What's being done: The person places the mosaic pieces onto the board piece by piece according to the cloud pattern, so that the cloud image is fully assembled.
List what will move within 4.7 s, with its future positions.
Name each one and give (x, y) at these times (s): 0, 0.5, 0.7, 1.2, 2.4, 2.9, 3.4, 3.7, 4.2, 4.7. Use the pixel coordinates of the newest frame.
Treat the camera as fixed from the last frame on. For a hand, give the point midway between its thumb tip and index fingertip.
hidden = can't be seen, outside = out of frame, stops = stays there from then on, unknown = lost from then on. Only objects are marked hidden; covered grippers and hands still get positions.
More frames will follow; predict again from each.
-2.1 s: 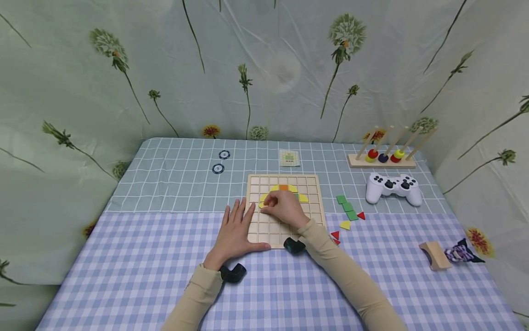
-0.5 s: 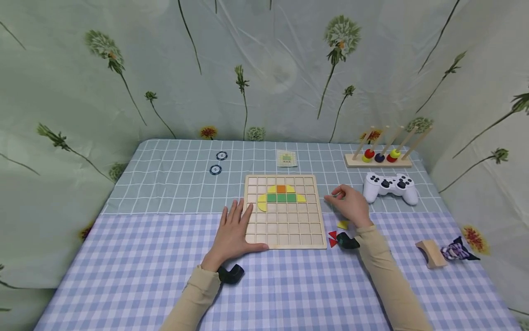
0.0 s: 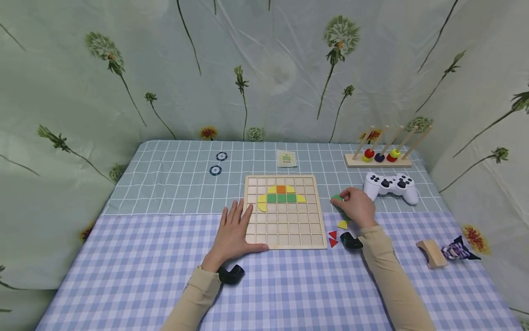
green square tile: (337, 198) (323, 196) (301, 201) (272, 207) stops
green square tile: (345, 207) (345, 207) (345, 207) (345, 207) hidden (344, 207) (338, 207) (322, 203) (286, 206) (282, 208)
right hand: (336, 200) (320, 199) (299, 204) (270, 207) (327, 198) (345, 208) (336, 209) (321, 207) (284, 206) (281, 208)

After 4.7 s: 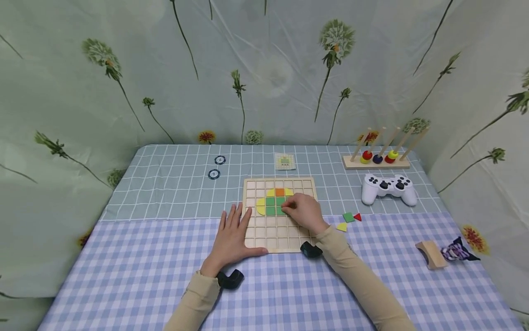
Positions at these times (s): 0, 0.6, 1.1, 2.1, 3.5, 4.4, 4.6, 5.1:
green square tile: (348, 217) (348, 216) (348, 216) (328, 209) (291, 210) stops
right hand: (280, 210) (323, 210) (349, 218) (325, 211) (293, 211) (339, 227) stops

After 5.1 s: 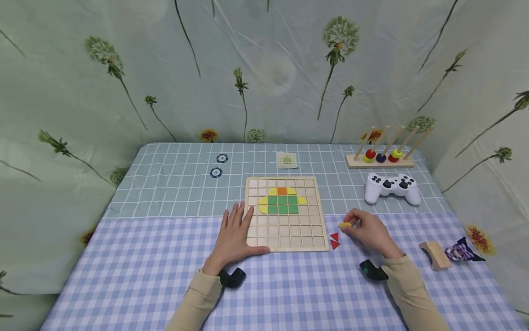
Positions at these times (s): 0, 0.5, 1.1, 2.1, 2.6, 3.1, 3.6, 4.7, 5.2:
yellow quarter-circle tile: (345, 225) (322, 209) (307, 205) (302, 209) stops
red triangle tile: (360, 216) (360, 216) (360, 216) (360, 216) (360, 216) hidden hidden (304, 207) (274, 218)
right hand: (342, 227) (317, 211) (303, 206) (302, 207) (304, 208) (346, 209) (362, 217) (303, 210) (272, 221)

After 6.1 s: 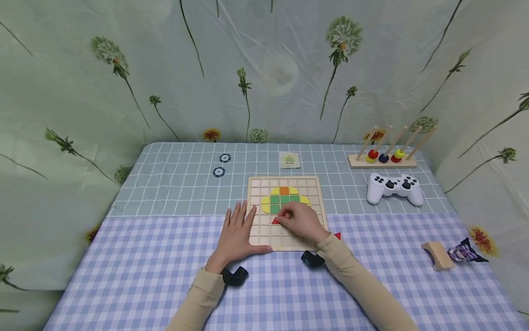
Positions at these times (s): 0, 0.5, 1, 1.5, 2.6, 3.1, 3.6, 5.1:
red triangle tile: (338, 235) (338, 235) (337, 234) (340, 231) (293, 219) (287, 220) stops
right hand: (276, 221) (321, 219) (335, 237) (338, 235) (291, 222) (284, 222) (285, 221) (338, 242)

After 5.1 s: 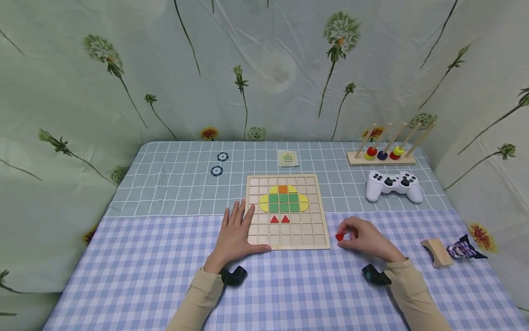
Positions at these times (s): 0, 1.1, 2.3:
red triangle tile: (340, 236) (334, 232) (295, 219)
right hand: (337, 241) (334, 234) (293, 218)

